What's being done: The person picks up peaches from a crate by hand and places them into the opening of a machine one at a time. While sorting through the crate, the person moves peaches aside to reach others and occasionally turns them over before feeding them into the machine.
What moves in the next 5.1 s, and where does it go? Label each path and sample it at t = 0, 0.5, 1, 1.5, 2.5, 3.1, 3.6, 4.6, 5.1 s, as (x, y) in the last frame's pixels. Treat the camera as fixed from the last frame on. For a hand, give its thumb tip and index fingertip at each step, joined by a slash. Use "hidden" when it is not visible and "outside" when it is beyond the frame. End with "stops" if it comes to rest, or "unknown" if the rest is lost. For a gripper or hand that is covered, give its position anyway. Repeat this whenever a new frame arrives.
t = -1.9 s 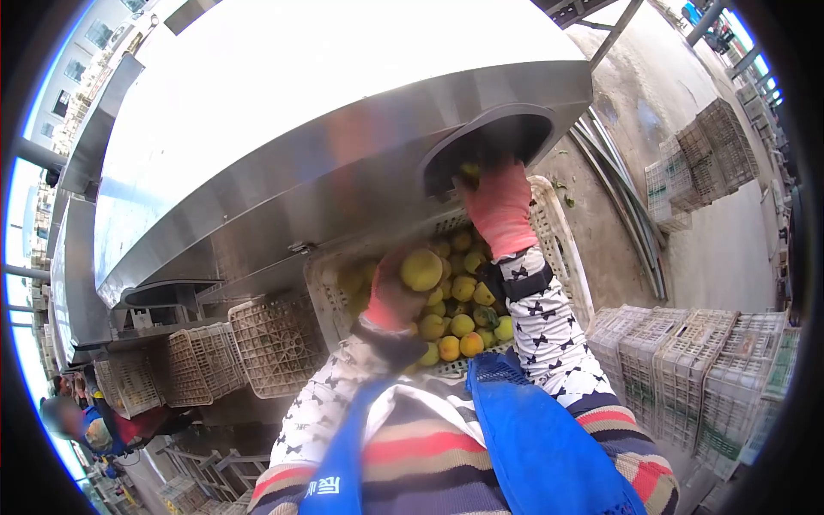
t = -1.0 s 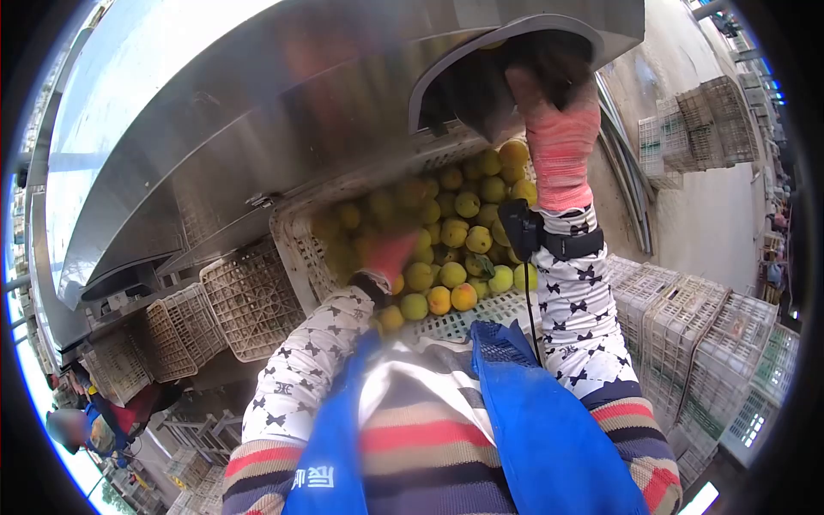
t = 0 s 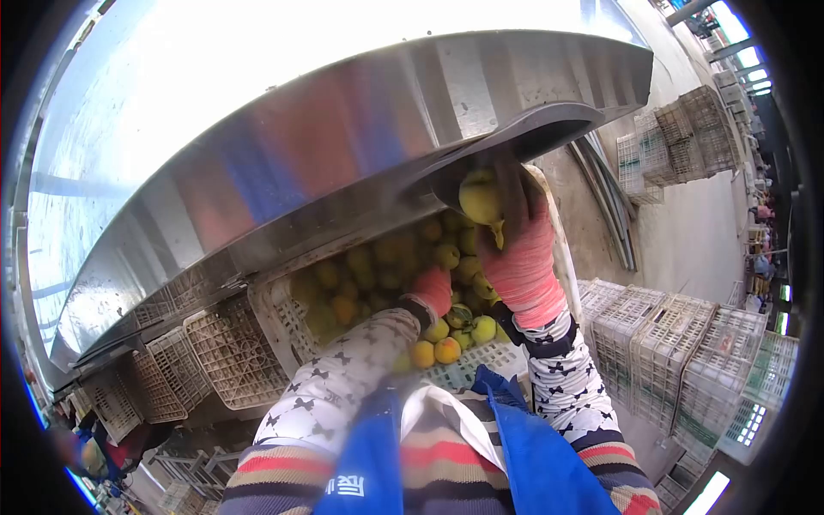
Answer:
yellow-green peach: hidden hidden (473, 284) (461, 175) hidden hidden hidden hidden hidden
yellow peach: hidden hidden (425, 278) (414, 262) (466, 132) hidden hidden hidden hidden
yellow-green peach: hidden hidden (412, 323) (406, 320) (423, 255) hidden hidden hidden hidden
left hand: (445, 295)/(441, 279) (438, 302)/(437, 280) (405, 277)/(442, 276) (370, 259)/(431, 258) (441, 261)/(425, 226) (367, 274)/(376, 264) (351, 283)/(340, 265) (349, 322)/(342, 263) (349, 337)/(343, 291)
right hand: (486, 222)/(502, 158) (514, 204)/(530, 181) (475, 314)/(485, 249) (436, 195)/(484, 130) (442, 171)/(484, 109) (477, 150)/(499, 110) (449, 276)/(452, 256) (448, 195)/(474, 160) (465, 290)/(467, 272)

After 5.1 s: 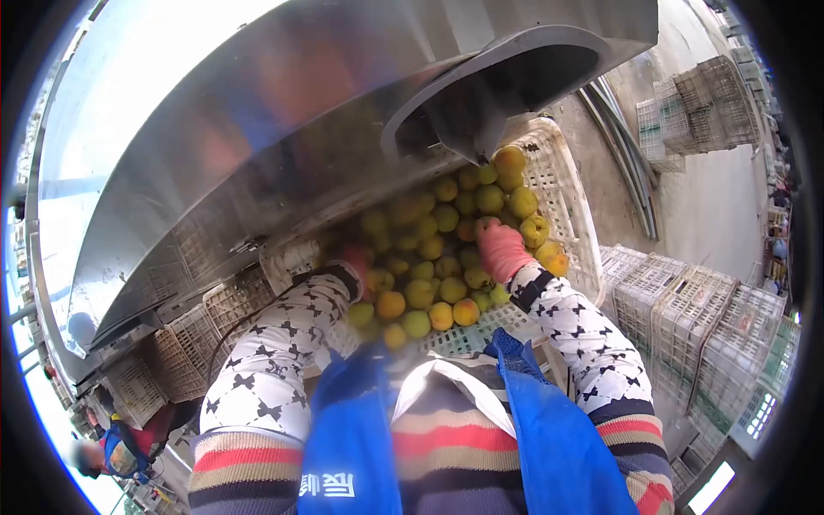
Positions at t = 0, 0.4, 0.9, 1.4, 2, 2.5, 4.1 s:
yellow-green peach: hidden (490, 230) (470, 110) hidden hidden hidden hidden
yellow-green peach: hidden hidden hidden (449, 236) (477, 85) hidden hidden
yellow-orange peach: hidden hidden hidden (400, 213) (427, 204) (471, 122) hidden
yellow-green peach: hidden hidden hidden (407, 307) (426, 287) (429, 229) hidden
left hand: (366, 301)/(359, 254) (368, 303)/(366, 263) (395, 262)/(376, 230) (372, 221)/(429, 206) (424, 217)/(439, 193) (419, 213)/(425, 198) (438, 279)/(446, 273)
right hand: (483, 249)/(485, 231) (504, 240)/(486, 216) (462, 122)/(494, 77) (446, 268)/(469, 194) (452, 128)/(501, 62) (445, 143)/(481, 90) (496, 270)/(477, 239)

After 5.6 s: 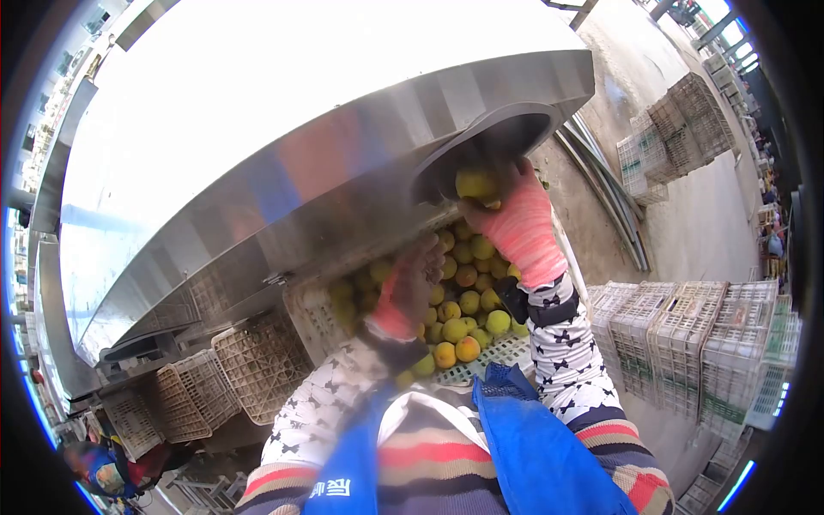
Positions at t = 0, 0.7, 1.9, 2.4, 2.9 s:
yellow-green peach: hidden hidden (437, 252) (458, 168) hidden
left hand: (425, 254)/(431, 242) (401, 310)/(380, 292) (436, 252)/(437, 235) (424, 339)/(414, 318) (419, 338)/(416, 318)
right hand: (457, 197)/(480, 157) (406, 271)/(415, 246) (440, 281)/(437, 211) (438, 176)/(467, 153) (447, 329)/(457, 315)

